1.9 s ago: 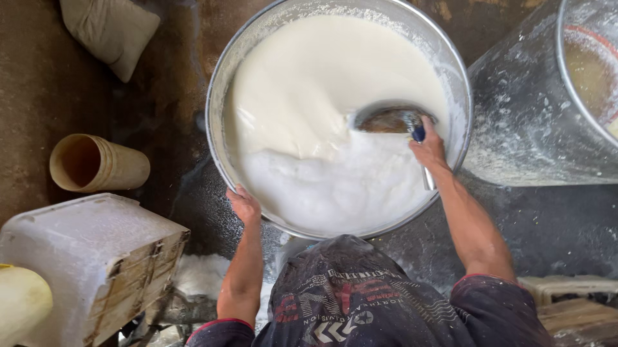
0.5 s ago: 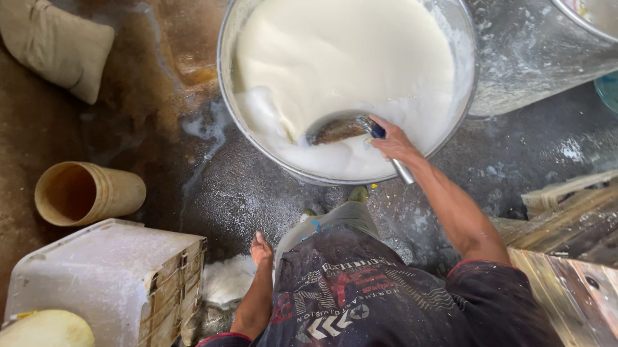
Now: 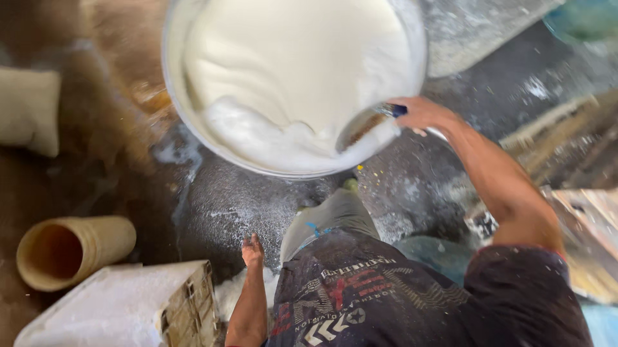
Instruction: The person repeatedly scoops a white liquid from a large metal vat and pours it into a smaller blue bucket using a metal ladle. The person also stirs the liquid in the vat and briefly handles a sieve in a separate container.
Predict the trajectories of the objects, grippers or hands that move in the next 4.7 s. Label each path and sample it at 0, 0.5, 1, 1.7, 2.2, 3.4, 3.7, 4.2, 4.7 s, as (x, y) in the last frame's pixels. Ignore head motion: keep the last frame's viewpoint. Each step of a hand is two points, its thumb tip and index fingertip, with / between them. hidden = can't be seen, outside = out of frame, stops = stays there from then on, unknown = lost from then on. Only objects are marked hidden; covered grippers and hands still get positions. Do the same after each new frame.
large metal ladle: (369, 127) (433, 120) outside (508, 307) (491, 301) (479, 204) (365, 111) (315, 70) (477, 71)
left hand: (253, 229)/(247, 235) (319, 209)/(313, 202) (463, 253)/(459, 238) (563, 252)/(551, 231) (539, 271)/(531, 255) (215, 172)/(229, 167) (216, 166)/(238, 167) (217, 168)/(242, 173) (246, 154)/(261, 161)
right hand: (401, 124)/(390, 105) (474, 140)/(462, 96) outside (489, 326)/(483, 332) (464, 313)/(459, 316) (465, 264)/(466, 274) (373, 165)/(380, 173) (323, 113)/(324, 116) (467, 132)/(470, 134)

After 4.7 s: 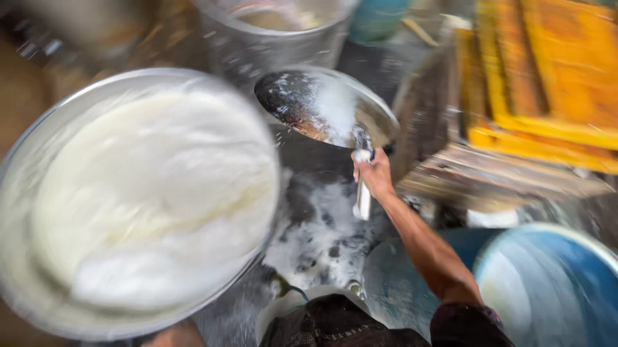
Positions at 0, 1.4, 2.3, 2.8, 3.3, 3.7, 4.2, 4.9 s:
large metal ladle: (328, 111) (465, 241) (483, 255) (313, 193) (178, 203) (163, 144) (99, 159) (94, 253)
left hand: (194, 295)/(214, 287) (432, 197)/(420, 194) (207, 281)/(231, 271) outside/(150, 331) outside/(152, 324) outside/(135, 336) outside/(140, 338) outside/(139, 340)
right hand: (356, 157)/(361, 157) (444, 263)/(444, 266) (488, 311)/(499, 326) (339, 243)/(354, 252) (216, 228)/(223, 233) (204, 153)/(202, 137) (137, 161)/(139, 159) (129, 233)/(99, 220)

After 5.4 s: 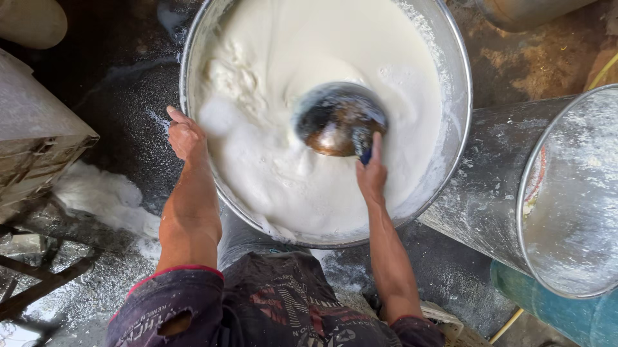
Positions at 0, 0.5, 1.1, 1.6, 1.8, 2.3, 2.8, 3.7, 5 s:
large metal ladle: (341, 120) (401, 164) (356, 59) (289, 79) (321, 101) (406, 159) (386, 107) (315, 85) (338, 123)
left hand: (170, 105)/(188, 122) (175, 110)/(190, 121) (181, 116)/(199, 130) (176, 112)/(192, 127) (177, 110)/(193, 125) (176, 106)/(196, 124) (181, 112)/(200, 126) (168, 103)/(187, 126) (264, 88)/(277, 76)
right hand: (359, 161)/(380, 132) (392, 211)/(405, 201) (351, 112)/(354, 118) (316, 118)/(329, 79) (342, 141)/(358, 107) (393, 195)/(424, 185) (375, 155)/(376, 161) (325, 122)/(346, 95) (295, 194)/(293, 205)

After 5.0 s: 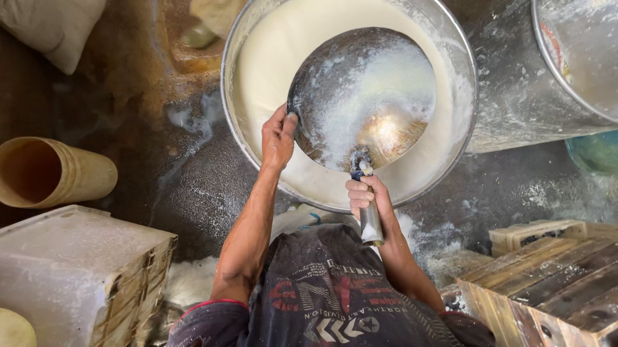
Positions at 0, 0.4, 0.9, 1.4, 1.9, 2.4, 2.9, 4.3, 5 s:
large metal ladle: (362, 104) (345, 124) (342, 126) (418, 191) outside outside outside outside (441, 198)
left hand: (293, 116)/(297, 102) (292, 138)/(296, 133) (300, 94)/(301, 97) (393, 144)/(397, 137) (491, 276)/(491, 269) outside outside (384, 234)/(396, 214) (229, 131)/(238, 142)
right hand: (363, 178)/(367, 188) (354, 184)/(357, 191) (366, 188)/(371, 194) (387, 233)/(391, 230) outside outside outside outside (418, 248)/(416, 254)

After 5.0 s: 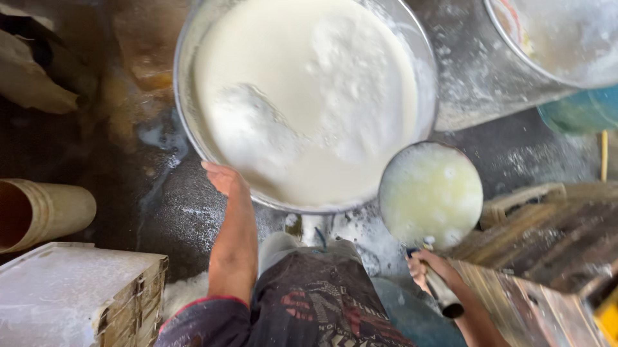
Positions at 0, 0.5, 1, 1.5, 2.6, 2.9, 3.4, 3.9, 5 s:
large metal ladle: (431, 198) (330, 71) (302, 33) (364, 59) (282, 25) (250, 47) (303, 67) (392, 62) (260, 31)
left hand: (204, 163)/(217, 171) (207, 165)/(229, 179) (199, 169)/(217, 182) (207, 159)/(230, 173) (226, 165)/(227, 175) (224, 165)/(229, 177) (222, 165)/(228, 174) (226, 160)/(229, 166) (224, 162)/(233, 174)
right hand: (415, 252)/(413, 260) (335, 120)/(339, 122) (309, 79)/(311, 80) (363, 100)/(363, 102) (299, 45)/(300, 46) (273, 60)/(278, 55) (328, 82)/(327, 58) (412, 95)/(421, 88) (283, 55)/(286, 55)

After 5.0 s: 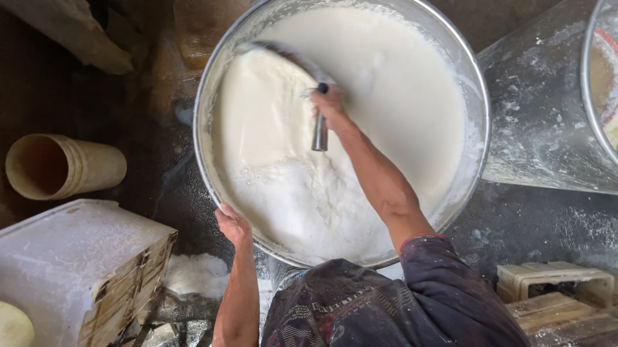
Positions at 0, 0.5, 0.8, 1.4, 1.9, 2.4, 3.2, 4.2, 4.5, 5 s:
large metal ladle: (292, 64) (323, 110) (373, 114) (431, 142) (352, 88) (281, 81) (407, 107) (356, 100) (298, 70) (309, 103)
right hand: (311, 95)/(316, 95) (343, 125)/(348, 114) (392, 131)/(402, 122) (445, 190)/(448, 183) (372, 132)/(375, 131) (308, 99)/(312, 95) (427, 128)/(435, 118) (377, 143)/(379, 144) (328, 103)/(332, 97) (341, 103)/(341, 97)

